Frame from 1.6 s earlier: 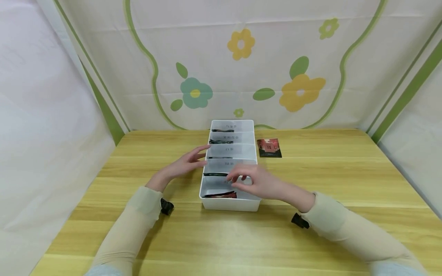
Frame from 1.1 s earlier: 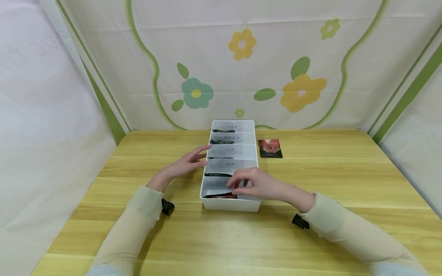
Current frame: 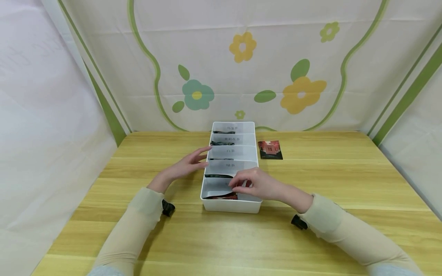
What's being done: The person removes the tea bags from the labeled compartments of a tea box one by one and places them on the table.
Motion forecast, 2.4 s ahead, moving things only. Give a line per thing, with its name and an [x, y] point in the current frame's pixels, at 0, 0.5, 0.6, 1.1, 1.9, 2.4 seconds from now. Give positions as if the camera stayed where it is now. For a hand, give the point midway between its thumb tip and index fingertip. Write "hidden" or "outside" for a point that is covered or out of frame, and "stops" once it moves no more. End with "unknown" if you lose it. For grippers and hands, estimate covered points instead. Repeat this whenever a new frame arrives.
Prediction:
red and black tea bag: [220, 195] [220, 195] [220, 195] [220, 194] [234, 169] [267, 153]
right hand: [232, 191] [230, 193] [230, 193] [228, 193] [249, 165] [278, 146]

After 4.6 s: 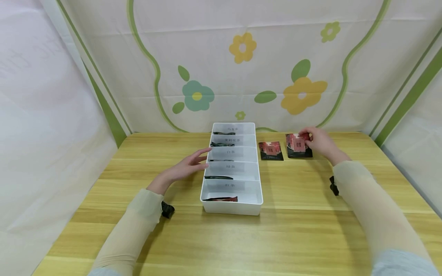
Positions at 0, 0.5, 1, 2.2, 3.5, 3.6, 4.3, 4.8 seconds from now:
right hand: [305, 139] [301, 145] [302, 145] [290, 143] [230, 201] [228, 203] [229, 203] [229, 195]

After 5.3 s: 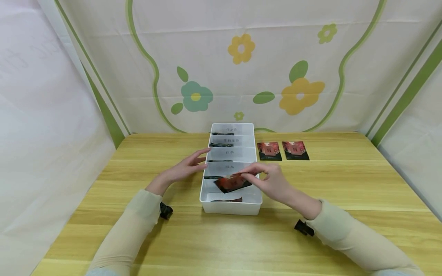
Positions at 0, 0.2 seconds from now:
red and black tea bag: [233, 182] [241, 176]
right hand: [242, 176] [251, 167]

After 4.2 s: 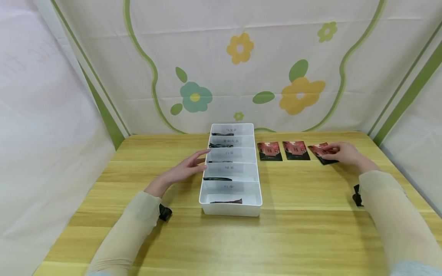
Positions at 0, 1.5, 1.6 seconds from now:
red and black tea bag: [323, 153] hidden [332, 149]
right hand: [325, 153] [305, 146] [297, 149]

